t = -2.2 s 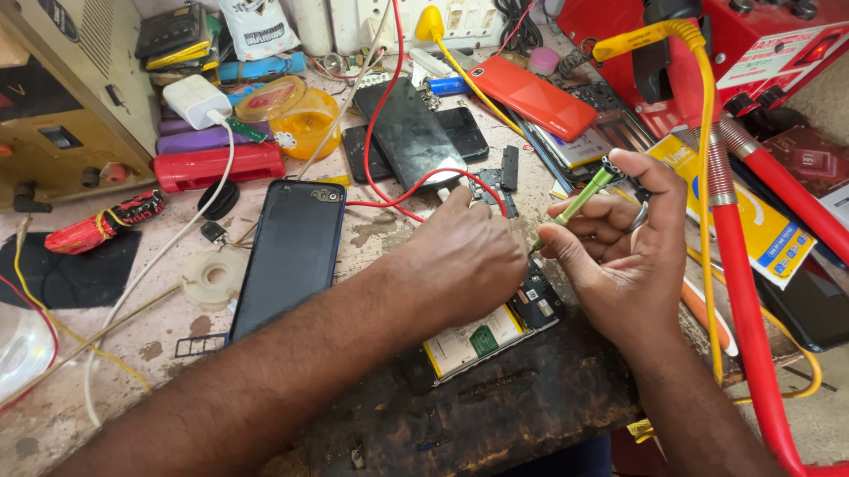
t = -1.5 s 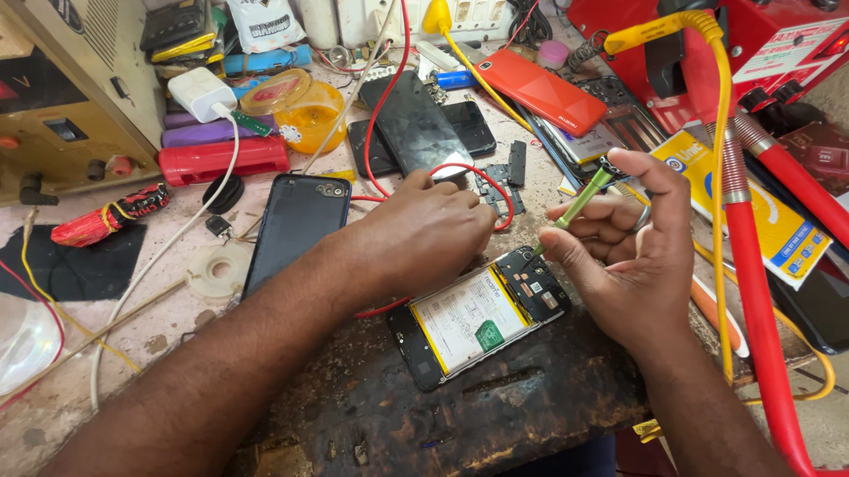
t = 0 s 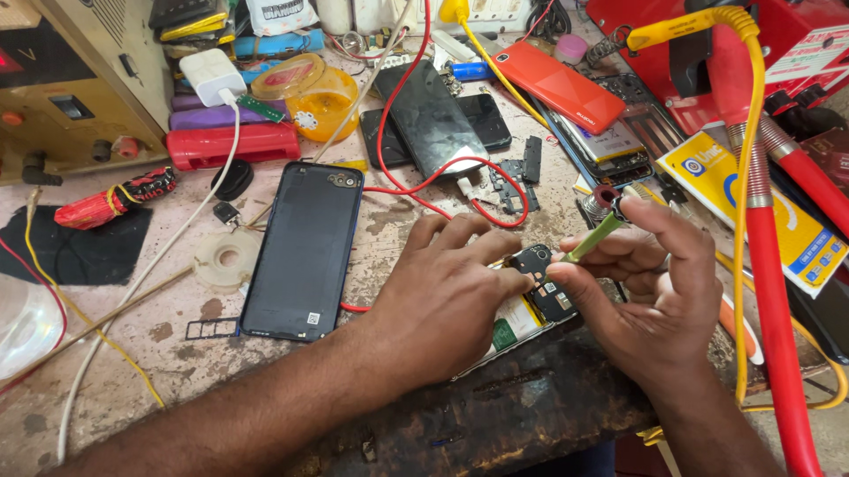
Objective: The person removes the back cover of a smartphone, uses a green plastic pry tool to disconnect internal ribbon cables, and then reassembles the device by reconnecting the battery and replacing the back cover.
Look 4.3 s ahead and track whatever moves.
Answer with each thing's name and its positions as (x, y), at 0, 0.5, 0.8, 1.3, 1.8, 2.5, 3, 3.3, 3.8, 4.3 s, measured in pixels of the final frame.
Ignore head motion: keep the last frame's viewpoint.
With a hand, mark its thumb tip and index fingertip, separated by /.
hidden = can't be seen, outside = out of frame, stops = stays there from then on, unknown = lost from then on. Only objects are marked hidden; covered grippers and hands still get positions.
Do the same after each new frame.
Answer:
green screwdriver: (593, 238) (576, 249) (611, 236) (625, 212) (606, 253) hidden hidden hidden (625, 310) (625, 310)
black motherboard cover plate: (547, 286) (547, 286) (547, 286) (547, 286) (547, 286) (523, 268) (538, 266) (570, 261) (582, 258) (588, 241)
left hand: (491, 299)/(525, 287) (484, 300)/(522, 288) (509, 295)/(529, 279) (524, 269)/(509, 260) (506, 289)/(487, 260) (531, 367)/(486, 250) (532, 363)/(487, 239) (536, 370)/(492, 234) (534, 369)/(504, 233) (528, 356)/(511, 227)
right hand: (559, 272)/(631, 206) (560, 282)/(620, 208) (580, 264)/(660, 195) (587, 235)/(688, 184) (591, 277)/(591, 219) (527, 294)/(553, 274) (540, 279)/(539, 234) (576, 259)/(556, 225) (602, 257)/(598, 250) (608, 247)/(607, 232)

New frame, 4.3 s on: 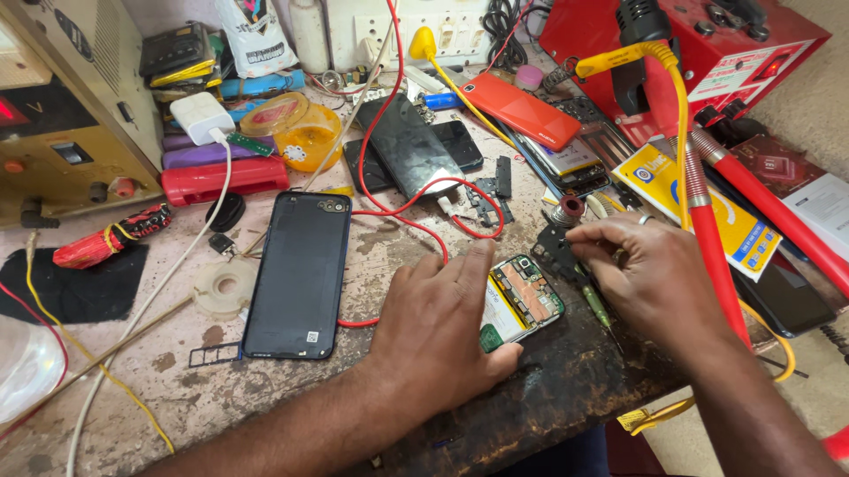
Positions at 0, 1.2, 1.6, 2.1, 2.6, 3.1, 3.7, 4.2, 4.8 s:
opened smartphone with dark battery bay: (507, 307) (519, 264) (520, 256) (527, 246) (501, 233) (507, 244) (504, 258) (513, 267) (501, 257)
white phone battery with yellow edges: (499, 318) (521, 278) (522, 272) (527, 263) (510, 245) (519, 251) (519, 254) (532, 268) (578, 259)
left hand: (512, 357)/(487, 241) (495, 249)/(522, 244) (497, 250)/(527, 238) (507, 258)/(536, 228) (471, 227)/(500, 198) (501, 257)/(503, 197) (515, 287)/(513, 222) (532, 321)/(519, 235) (529, 306)/(514, 227)
right hand: (575, 253)/(574, 240) (556, 228)/(524, 200) (555, 211)/(531, 194) (566, 198)/(532, 184) (525, 263)/(534, 227) (532, 259)/(567, 218) (534, 267)/(534, 222) (536, 251)/(536, 261) (572, 260)/(583, 219)

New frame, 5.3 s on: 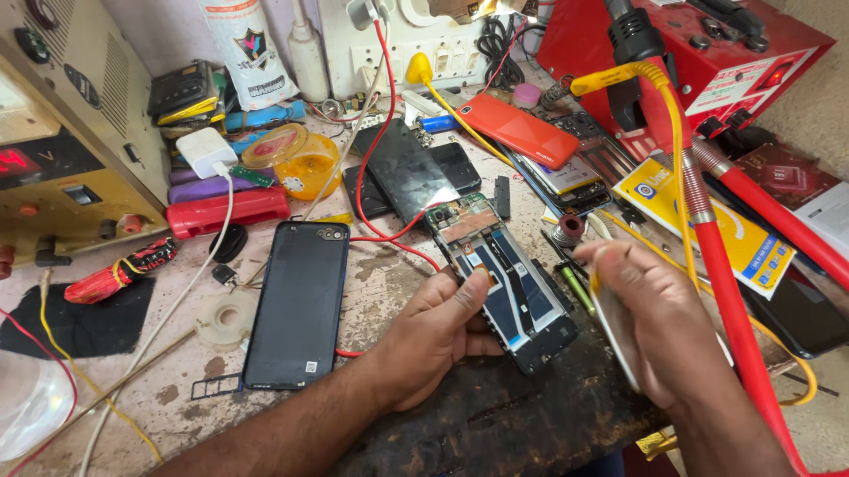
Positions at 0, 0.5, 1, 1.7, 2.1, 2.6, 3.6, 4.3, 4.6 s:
opened smartphone with dark battery bay: (504, 282) (503, 288) (504, 285) (509, 279) (530, 285) (546, 291) (527, 279) stops
white phone battery with yellow edges: (616, 334) (585, 365) (601, 348) (492, 443) stops
red charging cable: (389, 240) (389, 240) (389, 240) (389, 240) (389, 240) (389, 240) (431, 273) (394, 342) (394, 342)
left hand: (480, 273)/(515, 282) (487, 279)/(508, 268) (486, 279)/(495, 256) (486, 283)/(480, 264) (435, 255)/(429, 232) (432, 256)/(407, 207) (409, 237)/(389, 270) (386, 212)/(378, 211) (386, 225)/(371, 208)
right hand: (612, 252)/(585, 258) (554, 299)/(544, 310) (584, 265)/(566, 270) (515, 348)/(560, 293) (531, 347)/(592, 297) (541, 345)/(611, 300) (529, 330)/(601, 287) (503, 321)/(519, 303) (423, 186)/(452, 180)

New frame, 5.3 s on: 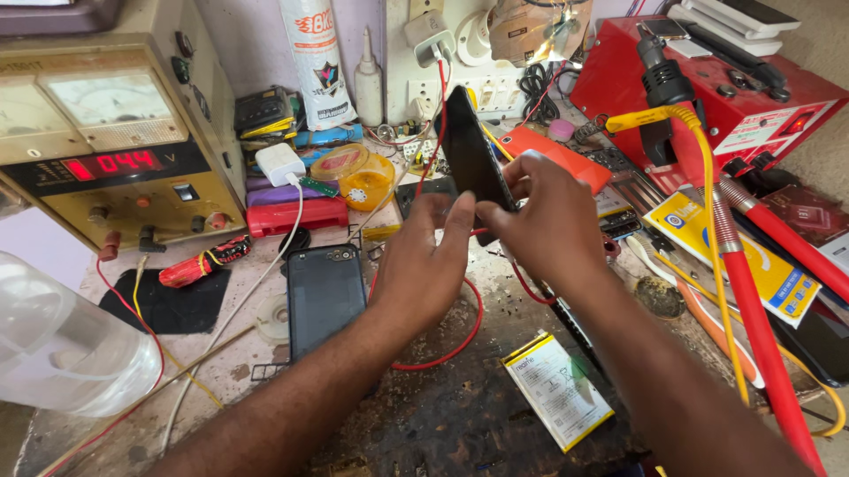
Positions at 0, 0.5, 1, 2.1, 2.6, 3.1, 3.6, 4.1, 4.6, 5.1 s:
opened smartphone with grey battery bay: (475, 159) (432, 190) (464, 223) (479, 261) (478, 261) (474, 259) (489, 271) (461, 253) (468, 260) (447, 234)
white phone battery with yellow edges: hidden (443, 204) (472, 240) (488, 281) (488, 282) (484, 281) (497, 291) (481, 270) (510, 206) (510, 214)
left hand: (466, 204)/(445, 206) (432, 208)/(451, 200) (442, 195)/(479, 200) (470, 218)/(492, 211) (476, 222)/(487, 236) (476, 222)/(494, 210) (495, 238)/(496, 237) (438, 202)/(466, 209) (439, 199)/(469, 200) (428, 196)/(432, 169)
right hand: (480, 208)/(506, 190) (441, 289)/(457, 235) (485, 221)/(493, 177) (507, 216)/(498, 197) (505, 218)/(500, 195) (504, 217)/(495, 192) (524, 229)/(501, 193) (501, 233)/(500, 227) (527, 174)/(525, 169) (550, 278)/(547, 280)

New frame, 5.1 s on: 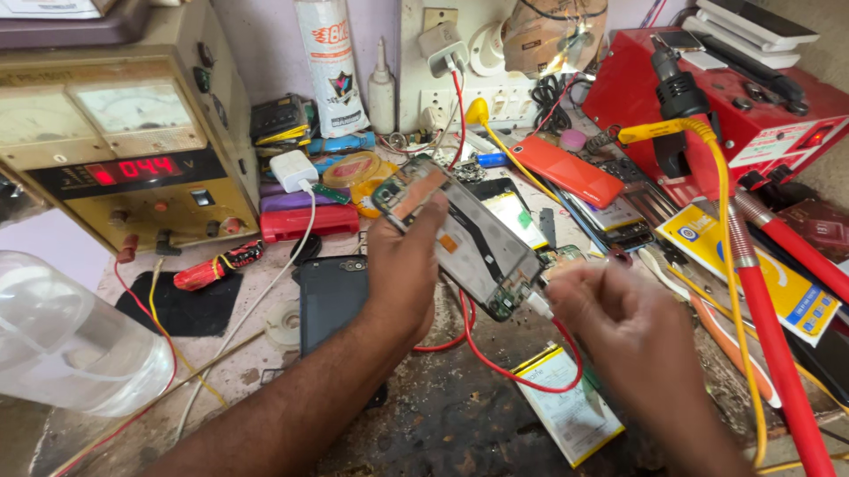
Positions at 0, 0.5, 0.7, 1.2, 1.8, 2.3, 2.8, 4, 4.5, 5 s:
white phone battery with yellow edges: (569, 404) (569, 404) (569, 404) (569, 404) (569, 404) (580, 392) (616, 389) (532, 312) stops
opened smartphone with grey battery bay: (458, 238) (457, 235) (458, 237) (449, 235) (488, 269) (487, 276) (481, 279) (506, 311) (509, 313) (515, 313)
red charging cable: (470, 339) (502, 336) (501, 332) (475, 351) stops
left hand: (439, 202)/(443, 175) (436, 198)/(437, 173) (435, 199)/(437, 174) (434, 206)/(432, 181) (473, 226)/(502, 217) (462, 226)/(500, 214) (419, 211)/(492, 215) (505, 282)/(525, 232) (516, 291)/(530, 232) (529, 289)/(541, 248)
right hand: (560, 284)/(557, 286) (536, 307)/(543, 290) (536, 308)/(545, 290) (512, 441)/(513, 402) (533, 473)/(529, 446) (552, 428)/(587, 361) (581, 423)/(641, 346) (560, 366)/(569, 311) (555, 369)/(559, 326) (561, 355)/(569, 317)

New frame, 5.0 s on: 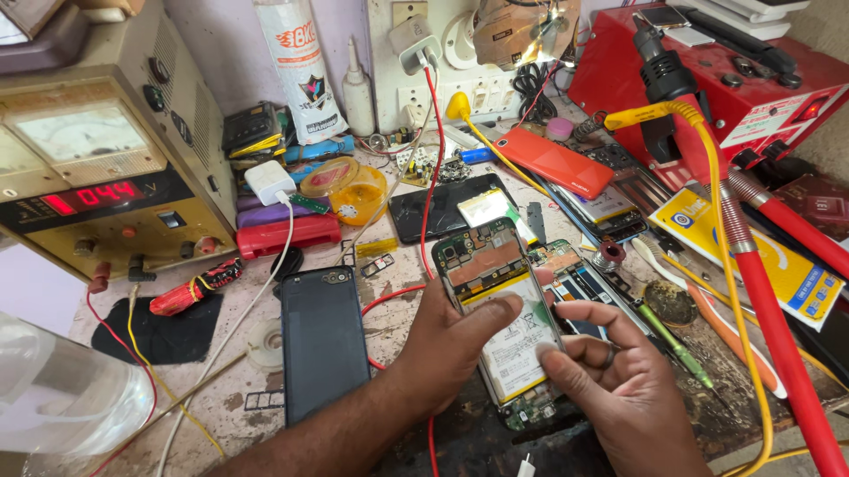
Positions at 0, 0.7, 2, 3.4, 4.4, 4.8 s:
white phone battery with yellow edges: (513, 337) (543, 342) (547, 357) (558, 353) (537, 310) hidden
opened smartphone with grey battery bay: (504, 323) (537, 331) (540, 339) (544, 332) (516, 298) (520, 291)
left hand: (515, 302)/(526, 256) (557, 342)/(570, 278) (561, 328)/(579, 278) (556, 318)/(573, 297) (501, 259)/(514, 234) (512, 249)/(466, 190)
right hand: (556, 364)/(563, 323) (574, 311)/(594, 279) (584, 299)/(588, 276) (597, 325)/(570, 283) (515, 385)/(544, 307) (546, 345)/(557, 302)

